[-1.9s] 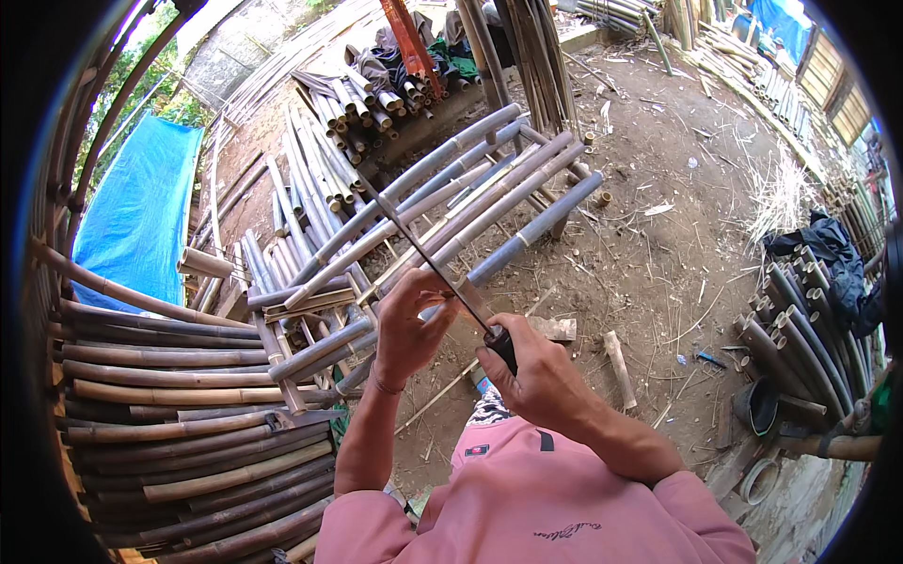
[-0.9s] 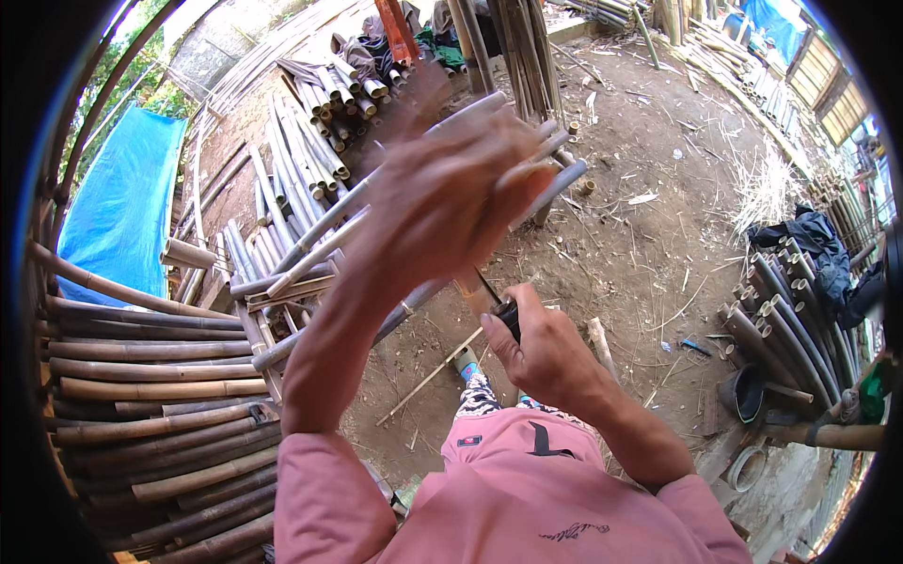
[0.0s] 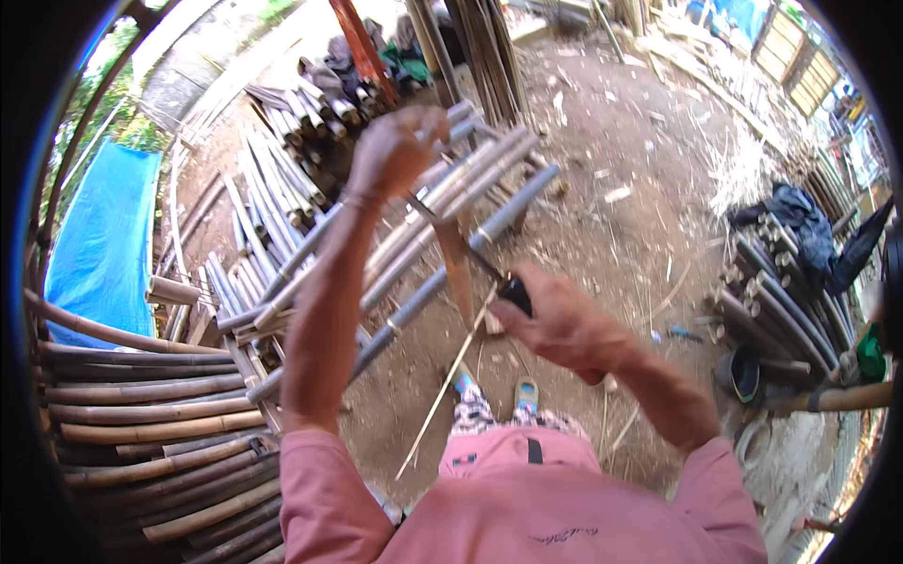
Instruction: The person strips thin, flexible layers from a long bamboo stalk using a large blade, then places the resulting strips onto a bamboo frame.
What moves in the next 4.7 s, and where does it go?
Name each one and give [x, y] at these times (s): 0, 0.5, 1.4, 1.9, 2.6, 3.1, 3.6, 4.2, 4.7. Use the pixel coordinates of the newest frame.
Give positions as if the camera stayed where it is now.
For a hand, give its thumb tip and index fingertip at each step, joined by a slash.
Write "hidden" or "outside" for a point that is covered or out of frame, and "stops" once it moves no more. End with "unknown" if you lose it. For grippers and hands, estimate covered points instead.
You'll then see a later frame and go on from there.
machete with wooden handle: [477, 258] [469, 279] [474, 296] [498, 305] [503, 314] [505, 331] [511, 370] [502, 370] [516, 373]
wide bamboo slat: [456, 265] [451, 279] [434, 237] [473, 238] [474, 230] [469, 247] [479, 261] stops
thin pale bamboo strip: hidden hidden [441, 215] [486, 220] [489, 224] [483, 232] [490, 253] stops
left hand: [436, 131]/[430, 129] [410, 157]/[429, 156] [439, 154]/[408, 149] [492, 242]/[486, 242] [492, 220]/[490, 222] [480, 212]/[478, 214] [475, 201]/[478, 200] [480, 197]/[475, 204] [485, 202]/[483, 206]
right hand: [486, 311]/[507, 305] [484, 312]/[496, 304] [474, 311]/[487, 316] [493, 315]/[506, 321] [499, 322]/[513, 325] [509, 344]/[519, 342] [508, 380]/[515, 383] [489, 372]/[492, 377] [520, 380]/[526, 378]

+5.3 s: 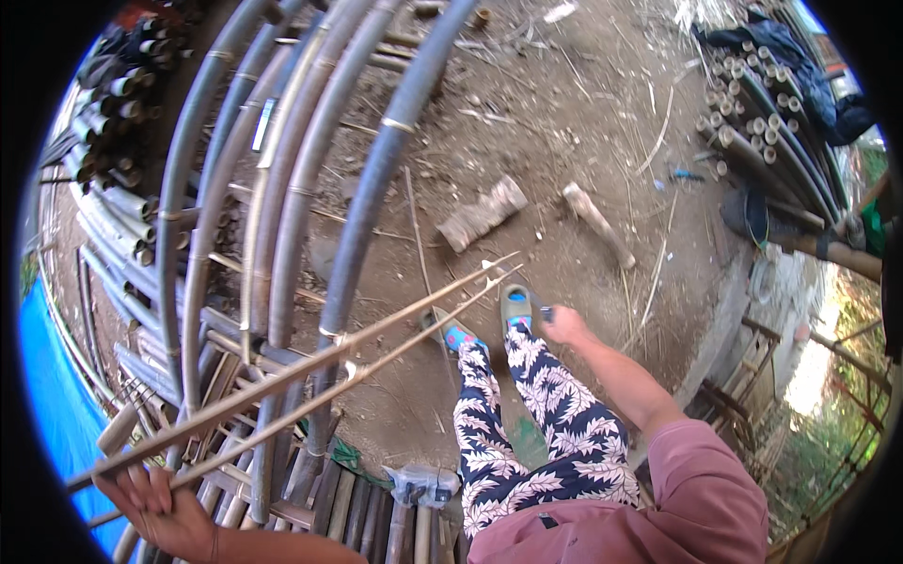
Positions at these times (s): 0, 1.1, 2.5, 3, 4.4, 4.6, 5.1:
machete with wooden handle: [545, 313] [279, 205] [471, 229] [497, 224] [597, 283] [596, 290] [587, 301]
wide bamboo slat: [317, 362] [385, 435] [433, 259] [375, 212] [350, 173] stops
thin pale bamboo strip: [339, 389] [259, 492] [374, 224] [377, 222] [413, 168] stops
thin narrow bamboo strip: [426, 279] [426, 279] hidden hidden [458, 304] [428, 331] [343, 149]
left hand: [107, 477]/[106, 462] outside [331, 353]/[339, 343] [276, 329]/[294, 314] [447, 384]/[449, 375] [395, 411]/[396, 399] [327, 162]/[319, 157]
right hand: [548, 324]/[557, 319] [259, 182]/[266, 190] [493, 271]/[503, 261] [523, 269]/[531, 263] [599, 340]/[610, 334] [592, 339]/[602, 335] [577, 348]/[589, 341]

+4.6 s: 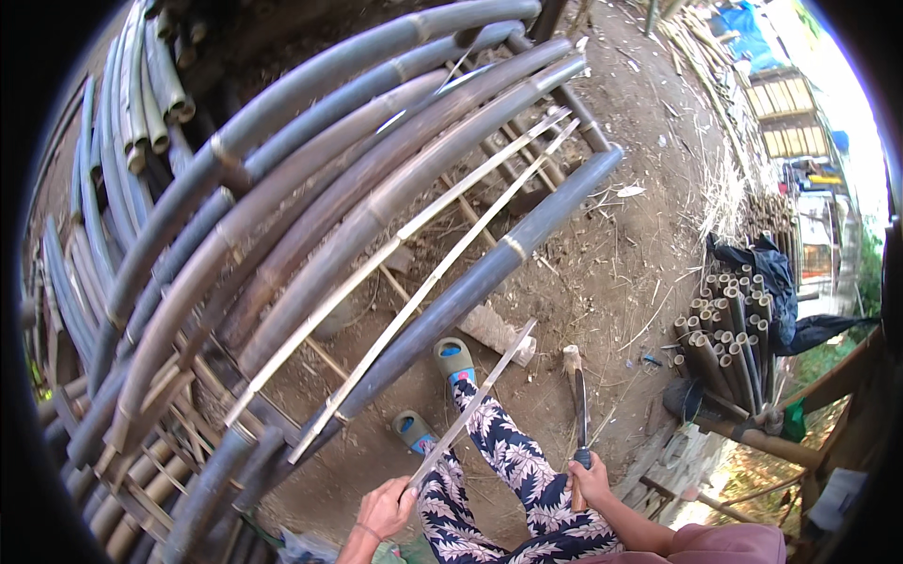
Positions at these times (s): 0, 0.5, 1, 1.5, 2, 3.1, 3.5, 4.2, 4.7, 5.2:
machete with wooden handle: [581, 430] [569, 436] [580, 431] [573, 431] [572, 428] [569, 417] [606, 375] [615, 503] [637, 538] [762, 545]
wide bamboo slat: [388, 250] [388, 250] [388, 250] [388, 250] [388, 250] [378, 263] [367, 250] outside hidden [499, 554]
thin narrow bamboo strip: [454, 430] [453, 236] [427, 254] [446, 230] [440, 227] [410, 253] stops
left hand: [414, 492]/[411, 480] [445, 256]/[434, 243] [468, 215]/[457, 205] [447, 236]/[445, 225] [450, 224]/[448, 216] [351, 290]/[347, 274] [344, 259]/[326, 269] unknown
right hand: [570, 462]/[576, 461] [557, 467]/[563, 463] [571, 461]/[574, 461] [566, 460]/[572, 459] [566, 459]/[571, 459] [565, 450]/[570, 450] [584, 431]/[596, 415] [600, 554]/[618, 518] outside/[639, 539] outside/[733, 556]

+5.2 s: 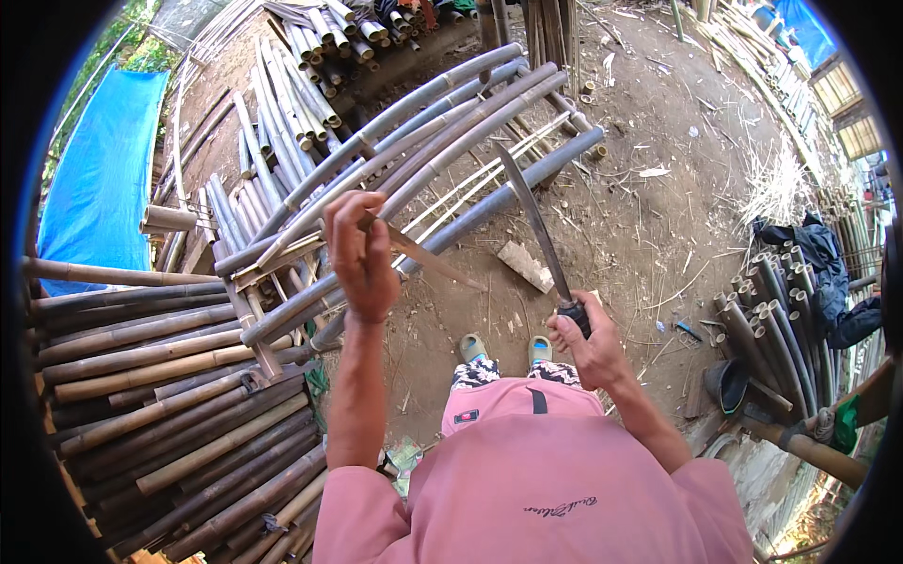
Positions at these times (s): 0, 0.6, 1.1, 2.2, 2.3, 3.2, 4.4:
machete with wooden handle: [543, 243] [496, 296] [496, 328] [523, 316] [530, 316] [502, 273] [341, 228]
wide bamboo slat: [427, 259] [493, 315] [505, 323] [537, 338] [545, 342] [511, 296] [345, 229]
left hand: [365, 216]/[376, 198] [489, 315]/[475, 303] [498, 337]/[493, 322] [512, 350]/[498, 336] [575, 388]/[543, 369] [472, 275]/[456, 232] [333, 170]/[335, 190]
right hand: [562, 318]/[563, 297] [559, 387]/[563, 350] [557, 415]/[568, 372] [564, 400]/[580, 365] [564, 394]/[581, 362] [530, 336]/[545, 317] [362, 270]/[370, 254]

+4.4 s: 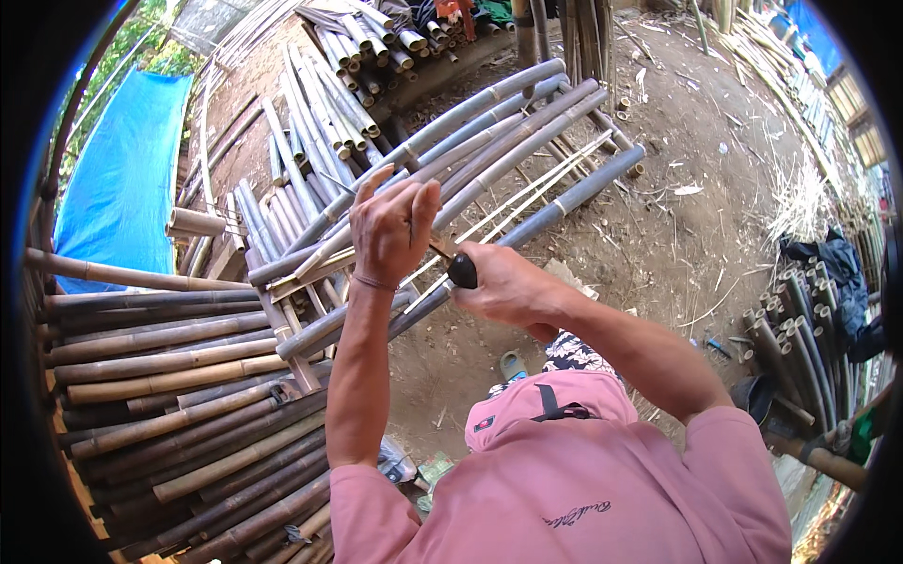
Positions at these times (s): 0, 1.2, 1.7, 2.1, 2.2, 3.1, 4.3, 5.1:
machete with wooden handle: [435, 250] [475, 265] [470, 274] [514, 277] [525, 271] [540, 290] [540, 329] [633, 396]
wide bamboo slat: [440, 251] [455, 231] [453, 232] [446, 200] [485, 178] [506, 219] [530, 292] [512, 261]
thin bamboo sliver: hidden [422, 257] [413, 271] [418, 225] [449, 183] [457, 240] hidden [498, 275]
left hand: [436, 186]/[429, 208] [381, 210]/[375, 213] [352, 222]/[357, 228] [480, 240]/[468, 226] [497, 224]/[495, 216] [532, 242]/[522, 242] [487, 232]/[486, 250] [342, 163]/[368, 197]
right hand: [462, 297]/[464, 278] [495, 293]/[509, 282] [504, 304]/[516, 307] [528, 303]/[538, 299] [540, 304]/[551, 301] [542, 315]/[550, 319] [539, 352]/[544, 354] [616, 402]/[616, 405]

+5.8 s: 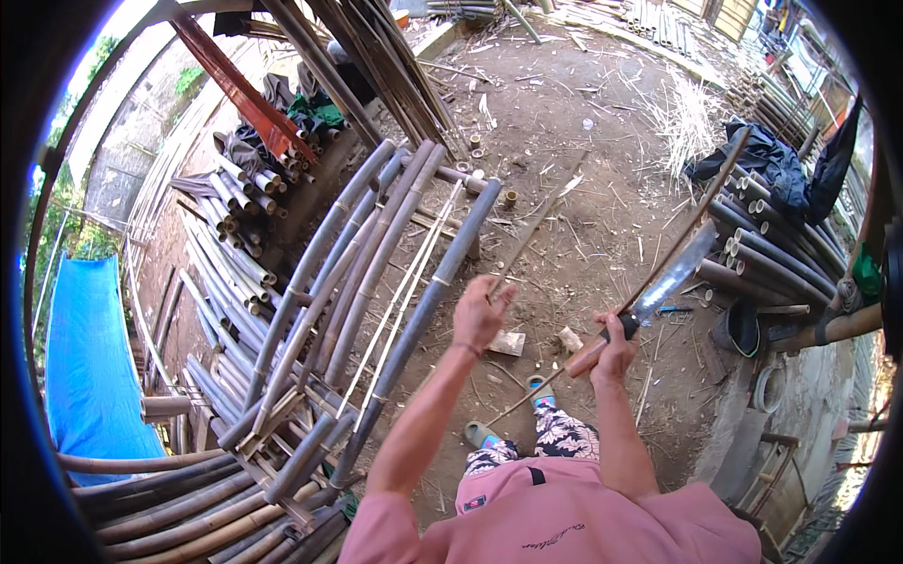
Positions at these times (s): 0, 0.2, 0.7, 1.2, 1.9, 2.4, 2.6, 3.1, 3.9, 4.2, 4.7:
machete with wooden handle: [656, 293] [644, 290] [538, 349] [621, 337] [461, 407] [418, 453] [419, 448] [429, 419] [472, 391] [480, 381] [425, 392]
wide bamboo slat: [656, 275] [657, 256] [463, 371] [469, 355] [526, 379] [452, 430] [444, 425] [449, 420] [445, 397] [417, 387] [433, 364]
thin bamboo sliver: [529, 237] [515, 255] [480, 301] stops
left hand: [515, 287]/[496, 286] [529, 213]/[487, 187] [323, 384]/[374, 370] [391, 369]/[407, 355] [465, 436]/[455, 426] [404, 480]/[427, 499] [413, 467]/[441, 489] [404, 459]/[436, 489] [391, 444]/[417, 467] [341, 452]/[347, 425] [399, 396]/[411, 391]
right hand: [610, 316]/[613, 313] [599, 324]/[602, 316] [531, 367]/[531, 332] [623, 385]/[624, 367] [540, 446]/[542, 425] [490, 476]/[490, 461] [484, 466]/[485, 452] [490, 458]/[488, 441] [499, 421]/[503, 413] [510, 402]/[514, 396] [463, 400]/[465, 395]

